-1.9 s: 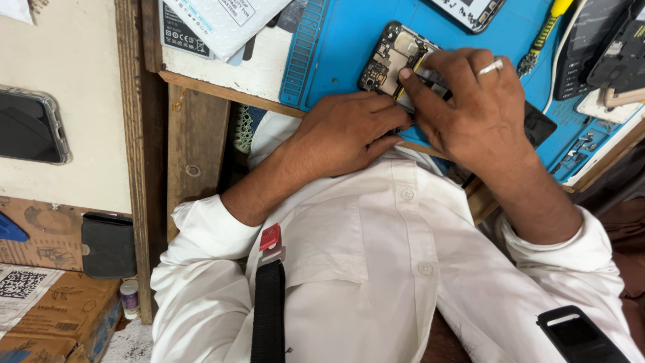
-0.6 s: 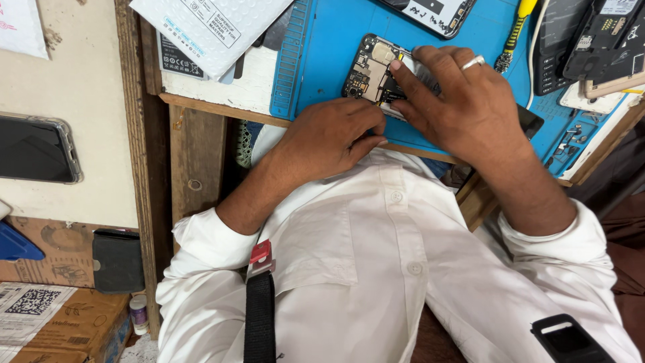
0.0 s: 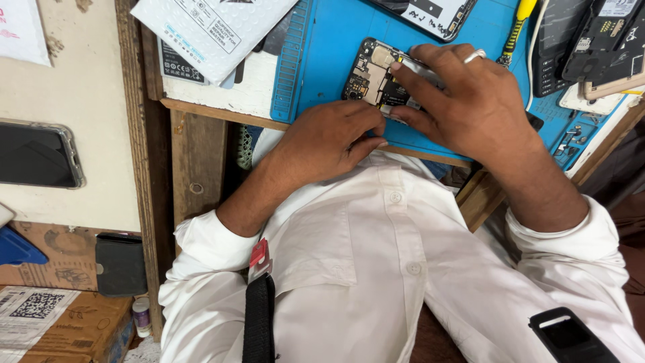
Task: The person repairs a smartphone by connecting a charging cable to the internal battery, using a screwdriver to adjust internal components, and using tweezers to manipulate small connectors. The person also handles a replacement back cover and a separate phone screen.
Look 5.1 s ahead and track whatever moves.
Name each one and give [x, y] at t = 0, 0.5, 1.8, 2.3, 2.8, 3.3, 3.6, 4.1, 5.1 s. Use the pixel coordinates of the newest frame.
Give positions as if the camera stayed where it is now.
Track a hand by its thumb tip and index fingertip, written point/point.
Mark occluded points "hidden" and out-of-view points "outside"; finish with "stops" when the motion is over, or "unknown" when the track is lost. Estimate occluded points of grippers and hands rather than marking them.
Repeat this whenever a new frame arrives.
opened smartphone body with battery: [411, 90] [438, 94] [469, 95] [457, 94] [455, 95] [459, 95] [467, 95] [463, 95] [465, 89]
phone screen with silver backing: [531, 121] [501, 124] [478, 53] [478, 93] [475, 131] [486, 141] [502, 124] [490, 111] [471, 91]
small black charging circuit board: hidden hidden [489, 113] [474, 112] hidden hidden hidden hidden [479, 96]
left hand: [384, 144]/[374, 135] [424, 119]/[438, 87] [455, 136]/[507, 51] [452, 144]/[507, 68] [449, 146]/[508, 88] [456, 153]/[514, 91] [460, 150]/[519, 81] [458, 144]/[514, 75] [452, 140]/[503, 63]
right hand: [398, 112]/[401, 68] [494, 162]/[539, 99] [494, 124]/[513, 114] [471, 117]/[484, 107] [466, 114]/[474, 107] [462, 119]/[478, 100] [477, 122]/[493, 102] [453, 132]/[462, 111] [466, 118]/[477, 122]

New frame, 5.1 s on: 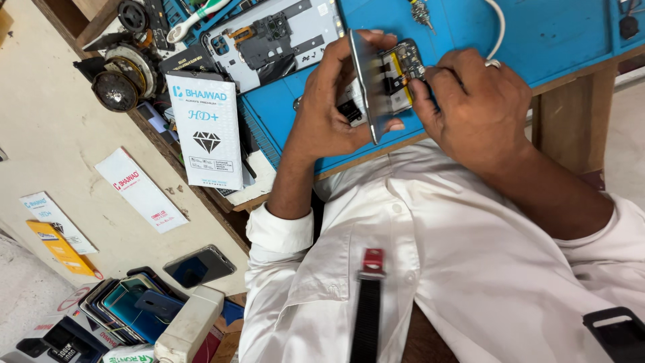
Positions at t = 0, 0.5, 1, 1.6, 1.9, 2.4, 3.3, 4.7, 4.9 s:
opened smartphone body with battery: [361, 90] [365, 85] [369, 81] [376, 77] [375, 78] [365, 86] [364, 89] [369, 90] [370, 89]
phone screen with silver backing: [368, 87] [392, 91] [401, 99] [404, 97] [380, 89] [384, 103] [396, 114] [405, 122] [409, 125]
small black charging circuit board: [409, 61] [418, 53] [421, 53] [431, 60] [431, 61] [411, 54] [406, 53] [407, 62] [409, 62]
left hand: [400, 130]/[371, 44] [413, 119]/[387, 38] [417, 115]/[395, 40] [421, 115]/[396, 35] [417, 120]/[385, 34] [415, 122]/[386, 40] [415, 121]/[390, 50] [421, 122]/[400, 50] [423, 122]/[402, 51]
right hand: [416, 87]/[433, 82] [426, 76]/[439, 72] [428, 72]/[441, 69] [434, 73]/[445, 74] [439, 62]/[449, 63] [418, 68]/[437, 63] [411, 63]/[410, 31] [411, 68]/[411, 42] [412, 64]/[411, 42]

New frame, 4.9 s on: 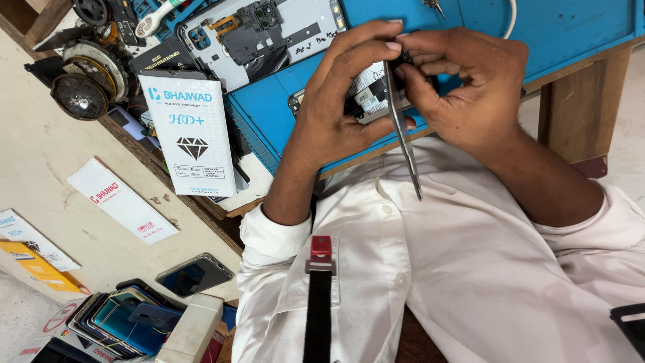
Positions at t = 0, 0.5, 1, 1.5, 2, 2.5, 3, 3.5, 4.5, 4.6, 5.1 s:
phone screen with silver backing: [403, 129] [417, 139] [409, 151] [408, 150] [398, 145] [398, 144] [399, 147] [401, 148] [405, 147] stops
left hand: [417, 123]/[395, 51] [423, 126]/[403, 58] [418, 114]/[405, 73] [429, 130]/[409, 66] [425, 131]/[399, 62] [425, 129]/[397, 61] [426, 127]/[399, 63] [427, 128]/[402, 65] stops
right hand: [405, 61]/[404, 39] [406, 62]/[412, 36] [406, 63]/[420, 39] [408, 66]/[422, 44] [408, 66]/[414, 46] [410, 65]/[410, 39] [411, 65]/[411, 44] [413, 63]/[413, 43] [411, 66]/[424, 21] [411, 67]/[422, 22] [411, 67]/[418, 29]

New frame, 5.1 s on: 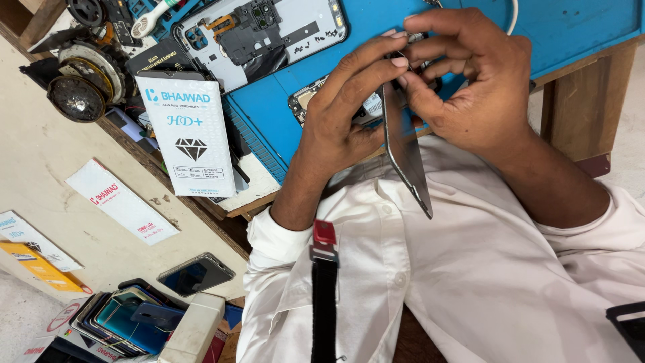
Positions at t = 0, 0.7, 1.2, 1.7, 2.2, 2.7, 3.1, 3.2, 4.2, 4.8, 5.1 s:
phone screen with silver backing: [405, 147] [410, 153] [415, 159] [415, 157] [410, 156] [420, 159] [417, 158] [412, 154] [367, 135] [383, 142] [385, 144]
left hand: [422, 122]/[402, 66] [422, 124]/[409, 69] [423, 126]/[413, 73] [423, 125]/[414, 71] [421, 127]/[412, 70] [419, 134]/[421, 74] [420, 133]/[419, 72] [421, 129]/[416, 68] [417, 129]/[391, 55] [419, 127]/[396, 60] [419, 128]/[397, 60]
right hand: [407, 65]/[413, 27] [409, 66]/[420, 20] [410, 66]/[427, 25] [411, 67]/[431, 27] [414, 67]/[430, 26] [411, 70]/[433, 30] [416, 70]/[435, 32] [416, 67]/[430, 32] [410, 68]/[414, 27] [408, 67]/[415, 33] [408, 67]/[416, 32]

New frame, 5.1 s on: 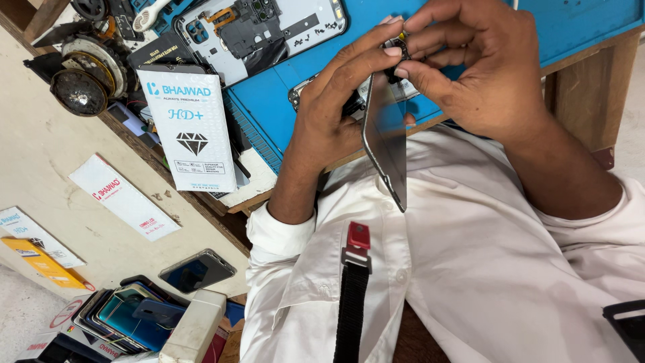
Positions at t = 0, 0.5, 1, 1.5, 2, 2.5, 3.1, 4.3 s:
phone screen with silver backing: [385, 138] [389, 140] [409, 153] [401, 150] [400, 149] [403, 152] [417, 157] [408, 145]
small black charging circuit board: [397, 52] [398, 53] [406, 59] [403, 52] [405, 50] [407, 51] [411, 56] [405, 49]
left hand: [419, 123]/[397, 53] [420, 123]/[400, 56] [422, 119]/[416, 68] [419, 126]/[417, 63] [421, 126]/[416, 62] [417, 126]/[419, 66] [418, 129]/[430, 72] [421, 124]/[414, 60]
right hand: [408, 61]/[416, 26] [409, 58]/[418, 30] [405, 58]/[431, 33] [413, 61]/[431, 30] [414, 60]/[431, 33] [415, 61]/[431, 36] [414, 59]/[435, 42] [415, 62]/[428, 14]

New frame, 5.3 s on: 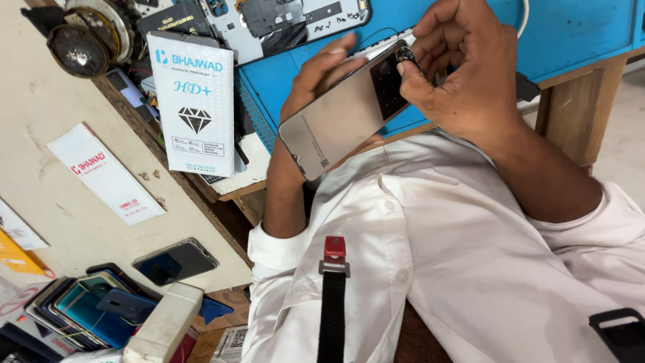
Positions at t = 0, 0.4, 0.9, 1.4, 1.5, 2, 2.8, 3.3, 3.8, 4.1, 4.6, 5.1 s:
opened smartphone body with battery: [365, 77] [345, 87] stops
phone screen with silver backing: [341, 116] [339, 99] [341, 99] [340, 101] [348, 102] [332, 105] [320, 109] stops
small black charging circuit board: [406, 56] [397, 65] [392, 67] [397, 73] [396, 72] [377, 80] [365, 85] stops
white charging cable: [525, 18] [525, 18] [525, 18] [525, 18] [525, 18] [491, 50] [436, 72] [420, 82] [421, 79] [429, 75] [427, 77] [419, 77]
left hand: [388, 144]/[339, 56] [329, 164]/[247, 69] [334, 150]/[263, 75] [362, 131]/[329, 63] [375, 137]/[350, 62] [380, 131]/[353, 65] [379, 117]/[352, 64] [380, 109]/[355, 58] [381, 114]/[354, 62] [384, 113]/[352, 62] [384, 111]/[354, 61] [384, 104]/[356, 59]
right hand: [404, 65]/[428, 33] [394, 69]/[415, 40] [393, 73]/[403, 47] [386, 77]/[399, 54] [385, 79]/[397, 49] [470, 90]/[460, 72] [415, 82]/[418, 88] [408, 88]/[406, 92] [403, 97]/[407, 81] [411, 94]/[419, 75] [411, 94]/[415, 75] [410, 93]/[408, 76]

